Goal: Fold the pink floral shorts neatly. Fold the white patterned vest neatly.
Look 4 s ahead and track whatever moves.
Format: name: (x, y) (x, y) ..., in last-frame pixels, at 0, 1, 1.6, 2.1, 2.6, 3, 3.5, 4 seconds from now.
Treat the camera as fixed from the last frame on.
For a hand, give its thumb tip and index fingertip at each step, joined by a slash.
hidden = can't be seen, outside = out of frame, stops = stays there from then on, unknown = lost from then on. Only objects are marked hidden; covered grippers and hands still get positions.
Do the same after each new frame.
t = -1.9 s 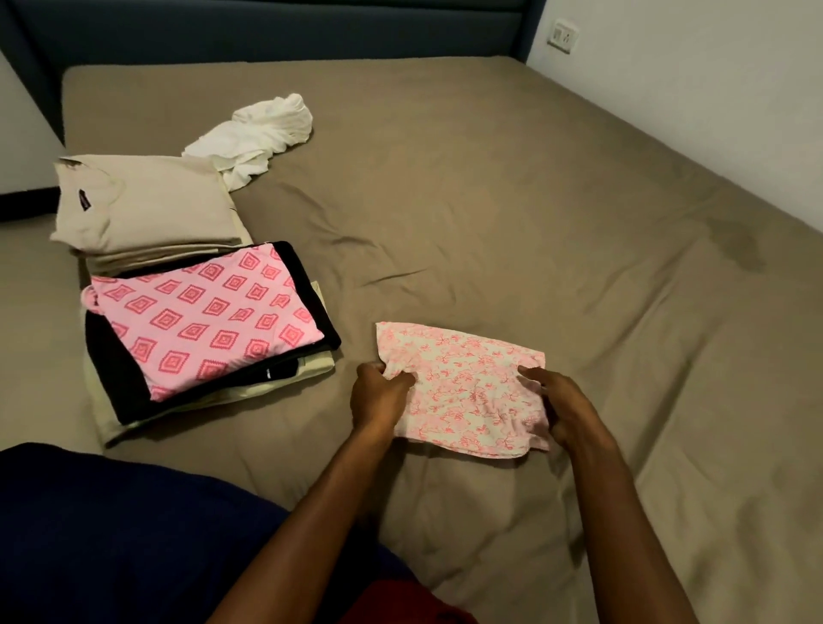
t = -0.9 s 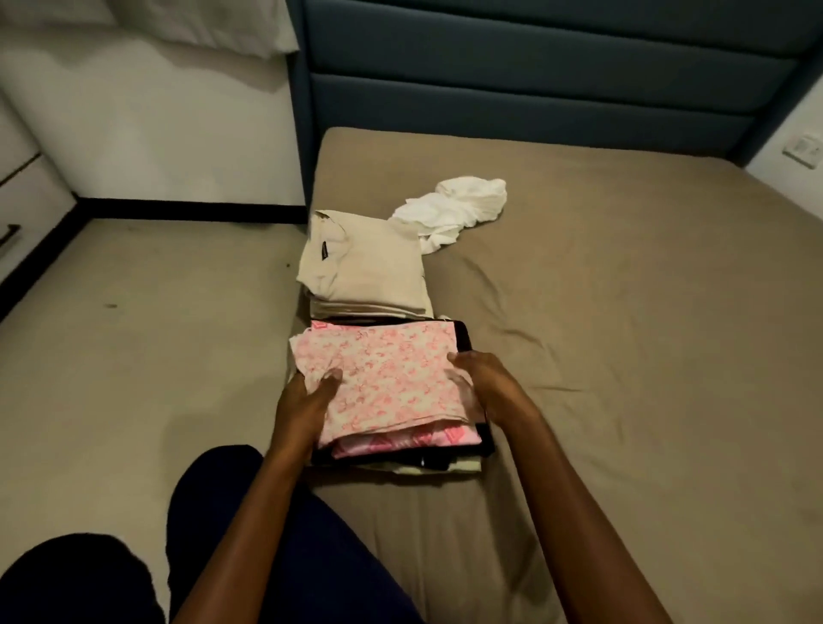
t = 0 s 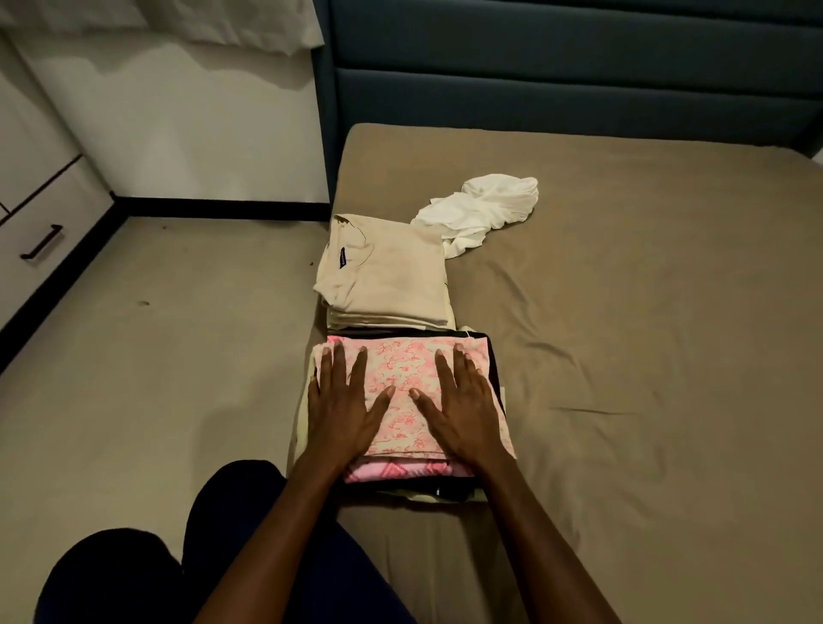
white patterned vest: (478, 210) (478, 210) (514, 238) (606, 361) (611, 420) (625, 458) (647, 358) (798, 116)
left hand: (389, 387)/(361, 348) (463, 244)/(457, 207) (547, 288)/(540, 305) (636, 427)/(638, 441) outside (646, 528)/(605, 481) (591, 290)/(588, 296) outside
right hand: (416, 389)/(441, 351) (491, 245)/(487, 245) unknown

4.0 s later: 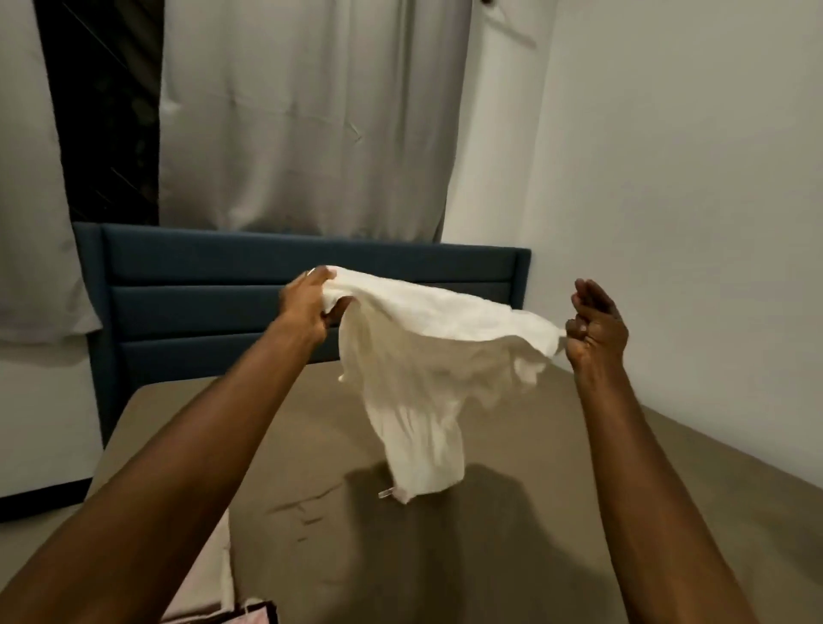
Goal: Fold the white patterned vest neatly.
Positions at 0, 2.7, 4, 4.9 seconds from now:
white patterned vest: (424, 360) (423, 560) (383, 591) (450, 362)
left hand: (341, 277)/(337, 275) (421, 390)/(409, 399) (146, 587)/(150, 599) (225, 309)/(241, 306)
right hand: (567, 311)/(577, 289) outside outside unknown

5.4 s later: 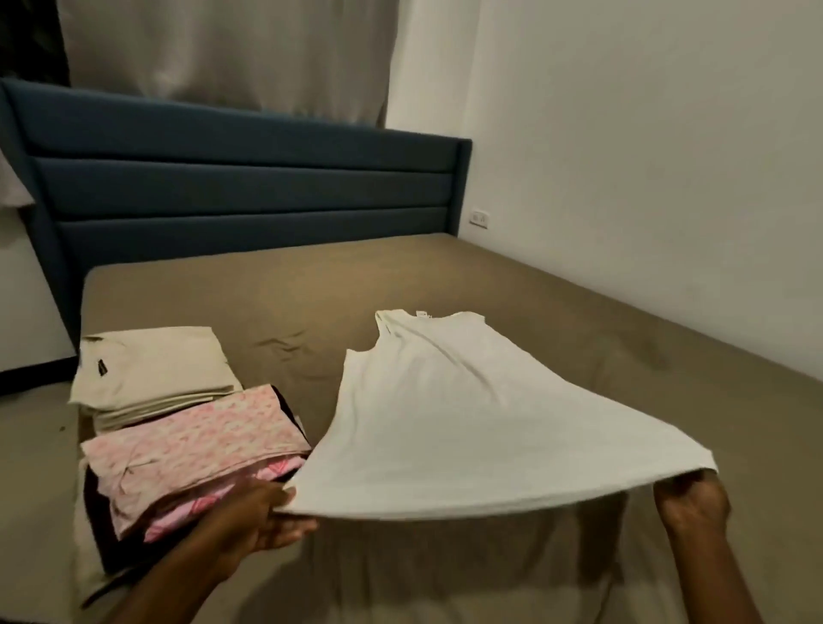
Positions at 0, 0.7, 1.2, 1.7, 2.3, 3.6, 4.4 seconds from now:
white patterned vest: (463, 418) (472, 472) (473, 477) (473, 477) (471, 461) (449, 432) (447, 417)
left hand: (290, 492)/(297, 494) (280, 614)/(285, 620) outside (292, 622)/(282, 616) (365, 406)/(346, 411) (342, 363)/(338, 372) (338, 359)/(333, 359)

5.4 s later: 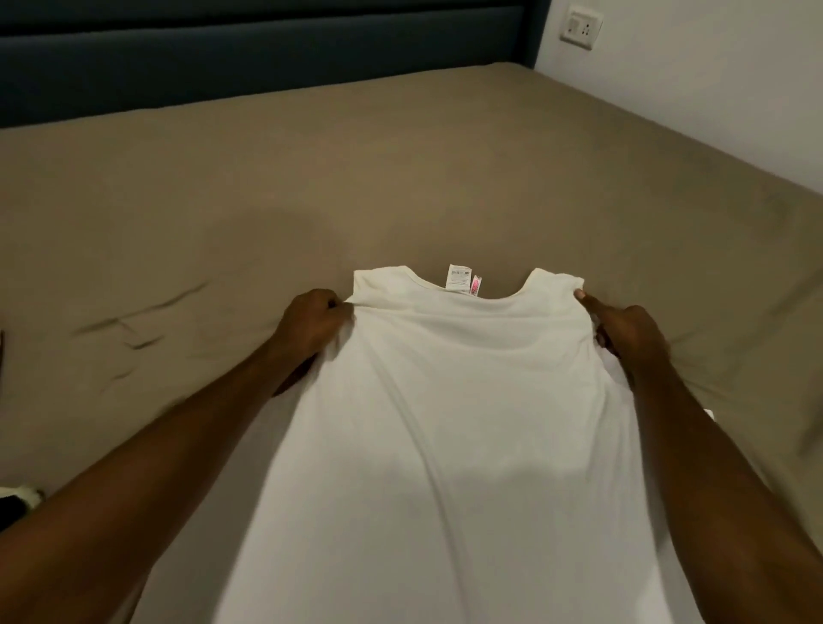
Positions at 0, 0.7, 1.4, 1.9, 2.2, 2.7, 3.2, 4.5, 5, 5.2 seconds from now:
white patterned vest: (450, 482) (455, 451) (449, 448) (448, 447) (447, 444) (445, 458) (474, 541) stops
left hand: (342, 303)/(335, 324) (371, 268)/(361, 283) (354, 256)/(354, 250) (352, 238)/(344, 250) (379, 253)/(370, 252) (374, 268)/(361, 244) (300, 440)/(305, 396) (290, 581)/(201, 470) outside outside
right hand: (583, 287)/(599, 341) (557, 284)/(576, 297) (575, 267)/(583, 279) (573, 266)/(587, 274) (573, 275)/(583, 274) (569, 284)/(570, 291) (608, 384)/(626, 361) (684, 521)/(732, 473) outside outside

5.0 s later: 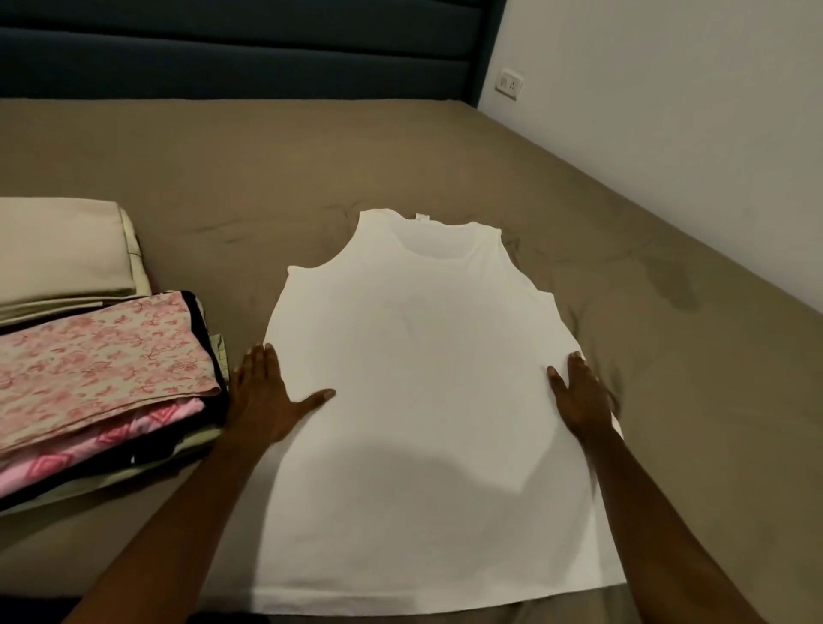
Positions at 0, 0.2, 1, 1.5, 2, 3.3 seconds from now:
left hand: (332, 387)/(267, 345) (319, 440)/(277, 386) (307, 599)/(288, 469) (367, 368)/(364, 335) (312, 333)/(284, 310) (282, 522)/(242, 435)
right hand: (550, 368)/(577, 361) (550, 403)/(586, 388) (607, 491)/(640, 466) (406, 337)/(430, 312) (353, 330)/(382, 302) (296, 419)/(332, 375)

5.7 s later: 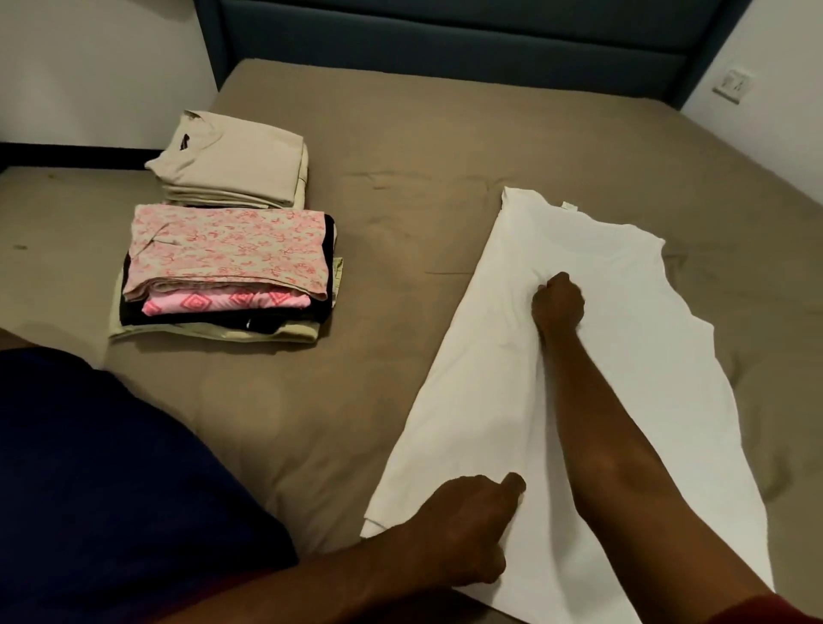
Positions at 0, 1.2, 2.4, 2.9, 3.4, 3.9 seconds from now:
white patterned vest: (592, 392) (567, 398) (551, 391) (577, 392) (579, 347) (577, 351)
left hand: (490, 537)/(515, 479) (378, 522)/(379, 493) (349, 548)/(362, 531) (463, 390)/(468, 354) (472, 329)/(468, 289) (475, 332)/(469, 288)
right hand: (550, 288)/(555, 288) (540, 415)/(556, 420) (517, 574)/(530, 543) (548, 338)/(551, 332) (554, 287)/(553, 288) (504, 271)/(532, 258)

